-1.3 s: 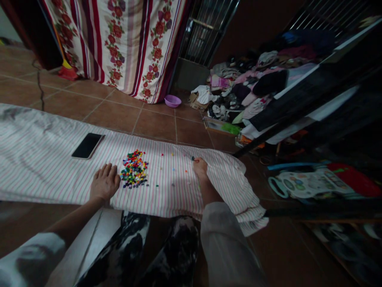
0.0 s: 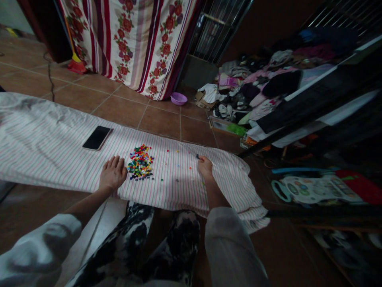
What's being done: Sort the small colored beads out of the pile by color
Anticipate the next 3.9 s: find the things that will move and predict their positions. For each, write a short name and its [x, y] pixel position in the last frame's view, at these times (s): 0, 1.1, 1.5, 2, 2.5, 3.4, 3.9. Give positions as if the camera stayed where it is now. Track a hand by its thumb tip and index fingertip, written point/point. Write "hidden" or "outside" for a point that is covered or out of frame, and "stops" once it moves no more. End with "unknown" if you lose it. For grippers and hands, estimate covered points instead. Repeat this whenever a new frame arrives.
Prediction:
pink bead: hidden hidden hidden [149, 156] [180, 153] [186, 153] [187, 154]

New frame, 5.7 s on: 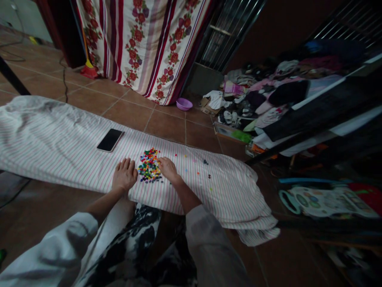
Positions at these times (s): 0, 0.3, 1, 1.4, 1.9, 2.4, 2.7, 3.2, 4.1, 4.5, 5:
yellow bead: [157, 160] [172, 157] [184, 158] [183, 158] [183, 157] [185, 159] hidden hidden hidden hidden hidden
red bead: hidden hidden hidden hidden hidden hidden hidden [160, 163] [175, 155] [171, 154] [172, 154]
right hand: [160, 164]/[156, 163] [174, 159]/[169, 157] [185, 159]/[181, 157] stops

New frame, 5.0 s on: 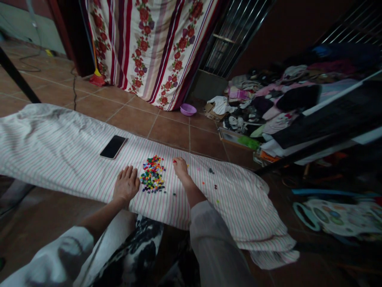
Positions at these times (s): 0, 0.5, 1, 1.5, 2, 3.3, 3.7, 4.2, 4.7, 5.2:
dark blue bead: hidden hidden hidden hidden hidden [165, 181] [176, 177] [169, 172] stops
right hand: [175, 163]/[171, 161] [176, 164]/[172, 160] [168, 167]/[164, 166] [162, 172]/[158, 168] [162, 172]/[158, 169] [165, 182]/[163, 179] [177, 179]/[175, 176] [170, 174]/[168, 173] [174, 175]/[171, 174] [177, 173]/[175, 171]

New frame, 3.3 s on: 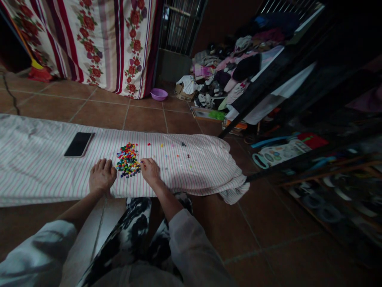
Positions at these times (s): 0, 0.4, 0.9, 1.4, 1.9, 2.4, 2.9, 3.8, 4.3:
dark blue bead: [141, 162] [152, 156] [146, 154] stops
right hand: [142, 163]/[140, 162] [153, 158]/[151, 156] [146, 156]/[145, 156] [150, 155]/[148, 156] [153, 152]/[151, 152] [143, 160]/[139, 158] [145, 163]/[141, 161] [145, 173]/[143, 169] [164, 174]/[159, 168]

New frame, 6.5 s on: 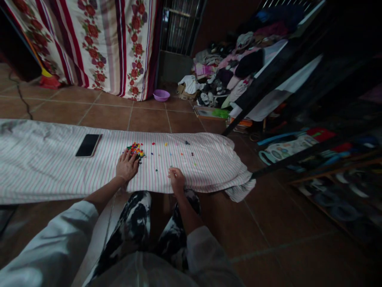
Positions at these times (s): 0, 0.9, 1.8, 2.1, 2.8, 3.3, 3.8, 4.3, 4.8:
pile of colored beads: [135, 152] [134, 160] [136, 157] [136, 158] [135, 162] [129, 159] [131, 161] stops
left hand: [137, 162]/[137, 154] [142, 149]/[141, 147] [139, 163]/[140, 161] [137, 168]/[139, 167] [146, 146]/[147, 146] [147, 159]/[147, 156] [139, 165]/[141, 160] [127, 166]/[131, 160] [129, 165]/[130, 158]
right hand: [171, 171]/[170, 171] [173, 171]/[172, 170] [173, 171]/[171, 170] [173, 171]/[171, 171] [173, 171]/[172, 171] [173, 171]/[171, 171] [172, 170]/[171, 170] [172, 171]/[171, 171] [148, 163]/[147, 162]

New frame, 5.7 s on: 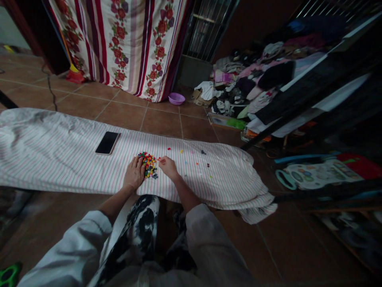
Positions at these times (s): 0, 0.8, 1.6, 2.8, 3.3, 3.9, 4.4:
light blue bead: [158, 160] [175, 162] stops
right hand: [160, 163]/[159, 163] [176, 162]/[175, 163] [176, 162]/[172, 160] [161, 165]/[158, 156] [155, 161]/[151, 155] [152, 161]/[148, 161] [151, 161]/[149, 161]

